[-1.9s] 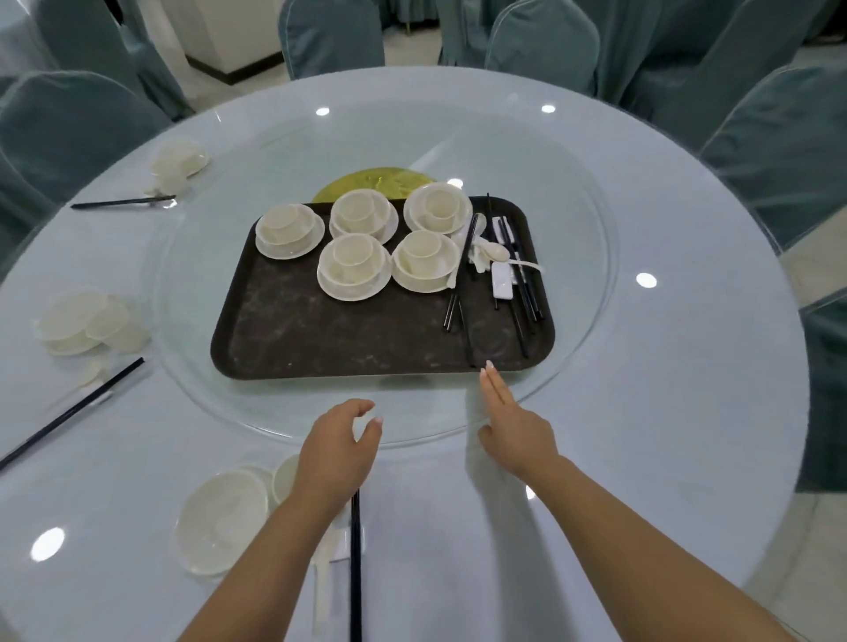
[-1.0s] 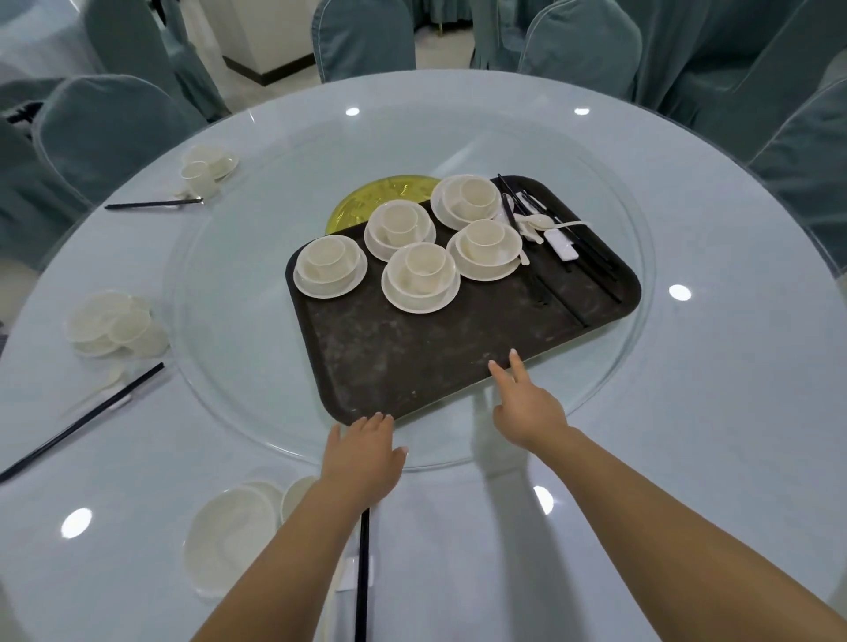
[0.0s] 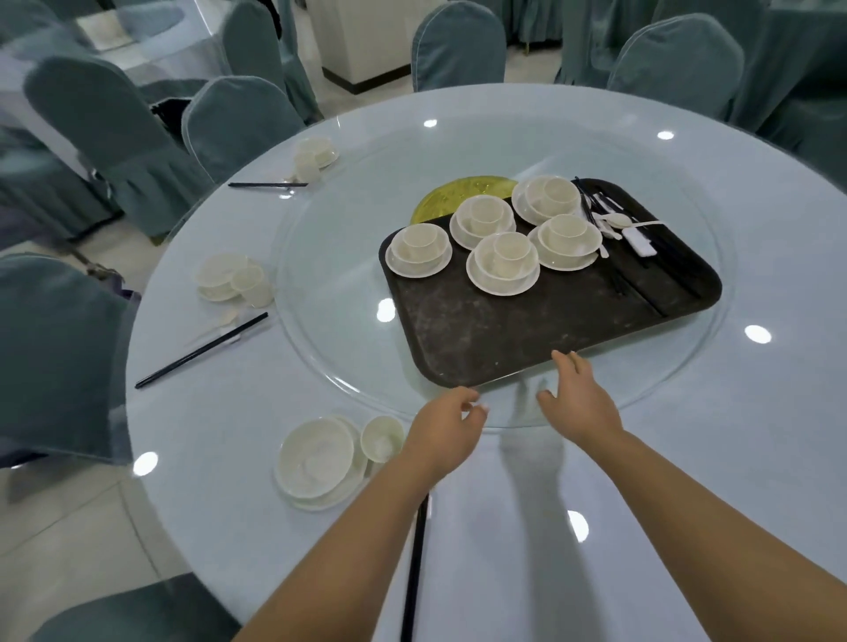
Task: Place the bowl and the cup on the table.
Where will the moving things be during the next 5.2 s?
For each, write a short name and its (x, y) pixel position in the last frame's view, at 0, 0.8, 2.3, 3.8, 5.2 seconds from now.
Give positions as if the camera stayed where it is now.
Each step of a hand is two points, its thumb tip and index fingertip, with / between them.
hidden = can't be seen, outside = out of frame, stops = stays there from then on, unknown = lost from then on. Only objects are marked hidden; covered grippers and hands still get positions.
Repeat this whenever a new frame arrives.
left hand: (484, 401)/(477, 396) (456, 585)/(461, 593) outside outside (606, 320)/(615, 333)
right hand: (545, 387)/(558, 352) (536, 582)/(539, 545) outside outside (703, 308)/(693, 315)

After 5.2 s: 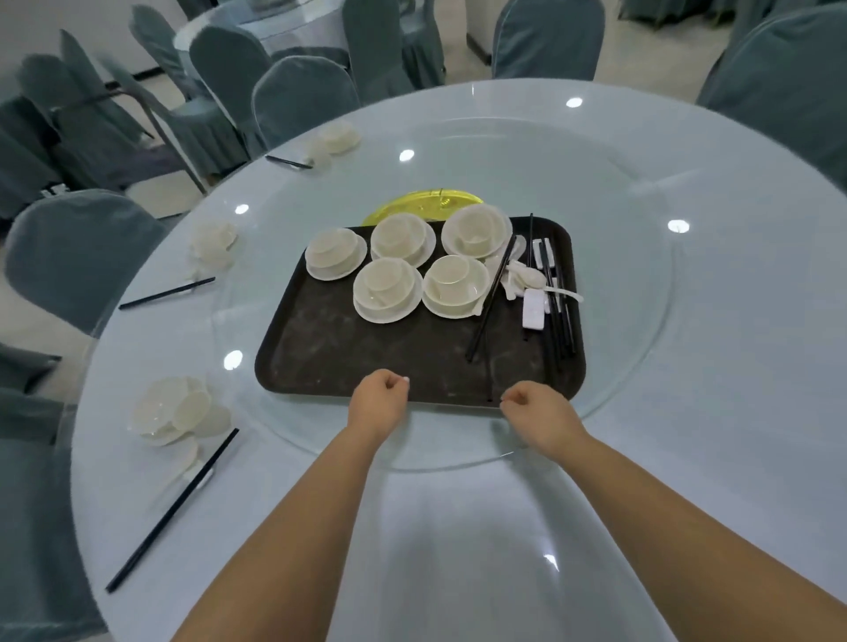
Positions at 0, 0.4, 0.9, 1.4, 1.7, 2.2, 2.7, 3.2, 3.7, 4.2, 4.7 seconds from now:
white bowl on saucer: (388, 291) (388, 291) (386, 291) (381, 316) (368, 356) (348, 512) (351, 554) (356, 543) stops
white cup: (386, 281) (386, 281) (384, 279) (381, 302) (365, 344) (345, 502) (346, 544) (339, 548) (349, 517) (421, 522) (434, 515)
left hand: (403, 377)/(404, 393) (380, 344)/(384, 349) (386, 322)/(388, 329) (374, 345)/(375, 347) (345, 391)/(344, 392) (310, 550)/(303, 547) (313, 593)/(311, 586) (292, 583)/(305, 548) (321, 552)/(326, 514) (402, 548)/(404, 520) (398, 551)/(399, 509)
right hand: (508, 402)/(501, 406) (508, 383)/(502, 389) (501, 372)/(504, 385) (504, 375)/(504, 388) (476, 395)/(468, 400) (399, 515)/(392, 502) (406, 583)/(394, 577) (382, 531)/(371, 514) (393, 509)/(364, 496) (462, 519)/(438, 502) (493, 478)/(478, 457)

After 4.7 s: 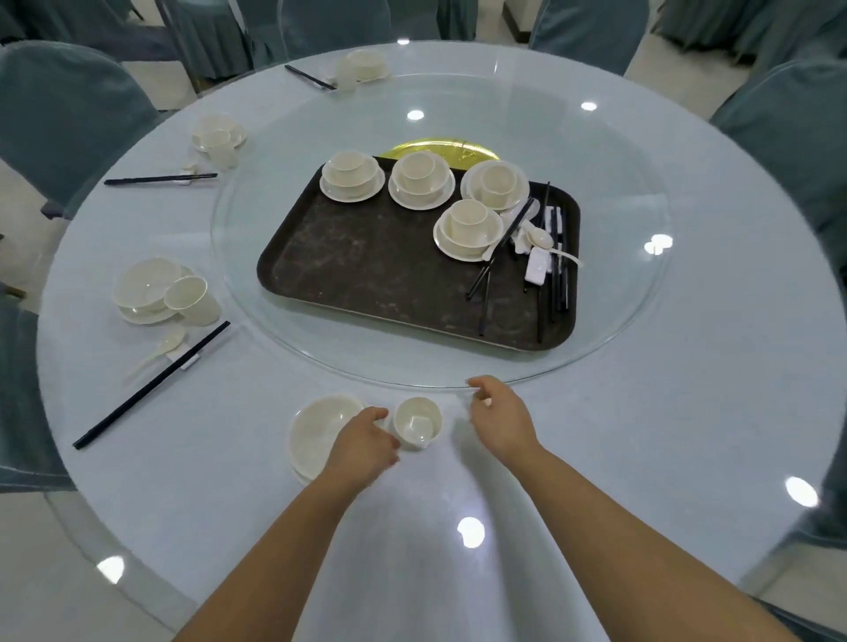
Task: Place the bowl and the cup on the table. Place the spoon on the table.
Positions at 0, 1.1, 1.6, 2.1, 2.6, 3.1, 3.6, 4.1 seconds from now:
white chopstick rest: (537, 265) (537, 265) (533, 261) (513, 278) (475, 359) (444, 481) (433, 474) (432, 471)
left hand: (384, 445)/(388, 413) (455, 324)/(438, 312) (455, 327)/(441, 315) (456, 298)/(450, 304) (468, 355)/(477, 361) (425, 480)/(419, 484) (415, 491)/(403, 466) (393, 466)/(395, 446)
right hand: (481, 399)/(469, 381) (549, 289)/(545, 300) (524, 270)/(540, 280) (520, 289)/(516, 301) (492, 337)/(495, 345) (469, 474)/(472, 472) (460, 478)/(464, 477) (469, 456)/(476, 460)

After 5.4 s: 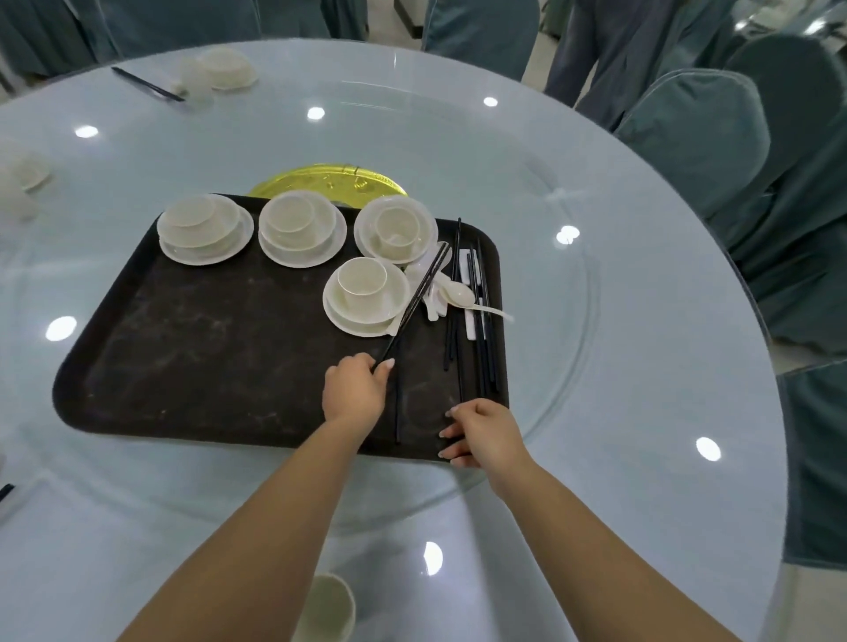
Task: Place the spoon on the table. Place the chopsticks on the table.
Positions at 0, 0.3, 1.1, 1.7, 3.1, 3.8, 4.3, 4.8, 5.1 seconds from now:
pair of black chopsticks: (413, 304) (405, 323) (460, 430) (399, 606) (392, 611) (382, 609) stops
left hand: (386, 355)/(373, 378) (378, 370)/(382, 399) (475, 601)/(494, 638) outside outside outside outside outside outside
right hand: (458, 412)/(448, 418) (458, 408)/(449, 414) (478, 482)/(465, 498) outside outside outside outside/(392, 626) outside/(377, 638) outside/(377, 637)

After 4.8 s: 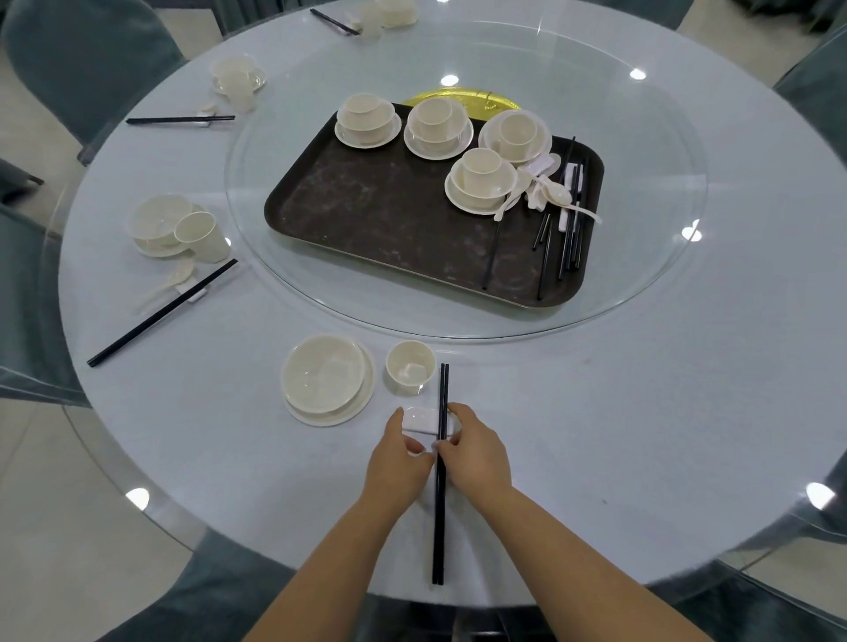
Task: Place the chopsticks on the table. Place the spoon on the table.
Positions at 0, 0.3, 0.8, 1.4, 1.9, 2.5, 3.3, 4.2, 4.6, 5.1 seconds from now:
white soup spoon: (512, 196) (512, 196) (512, 196) (512, 196) (512, 196) (516, 189) (523, 236) (418, 429) stops
left hand: (432, 447)/(396, 404) (426, 454)/(395, 408) (414, 444)/(392, 404) (457, 280)/(459, 282) (491, 223)/(481, 223) (500, 210)/(496, 217) (508, 264)/(508, 276) (426, 461)/(428, 480) (414, 462)/(424, 481) (411, 456)/(416, 485)
right hand: (441, 440)/(443, 404) (441, 438)/(443, 404) (456, 406)/(469, 381) (519, 278)/(514, 279) (522, 242)/(517, 241) (509, 241)/(513, 229) (512, 248)/(509, 261) (416, 441)/(425, 465) (420, 452)/(417, 480) (441, 409)/(439, 424)

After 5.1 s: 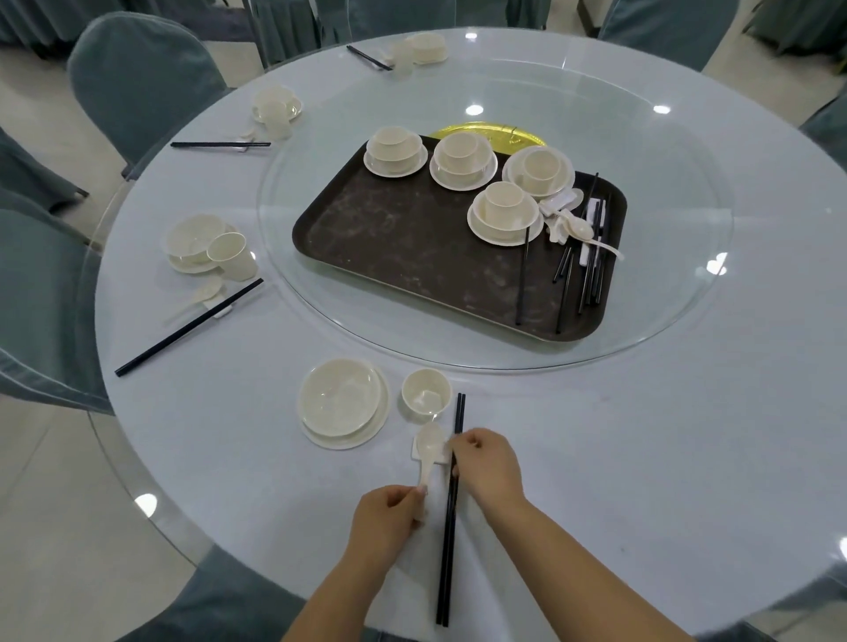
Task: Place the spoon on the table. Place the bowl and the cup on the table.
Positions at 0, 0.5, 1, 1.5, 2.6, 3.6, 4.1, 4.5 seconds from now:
left hand: (423, 486)/(426, 518) (417, 481)/(419, 513) (406, 479)/(414, 483) (412, 461)/(421, 463) (711, 530)/(726, 557) outside (721, 404)/(730, 417) (655, 411)/(663, 420)
right hand: (455, 440)/(452, 455) (437, 395)/(444, 383) (460, 398)/(461, 398) (496, 415)/(489, 420) outside/(827, 547) outside (784, 391)/(756, 383) (655, 350)/(632, 318)

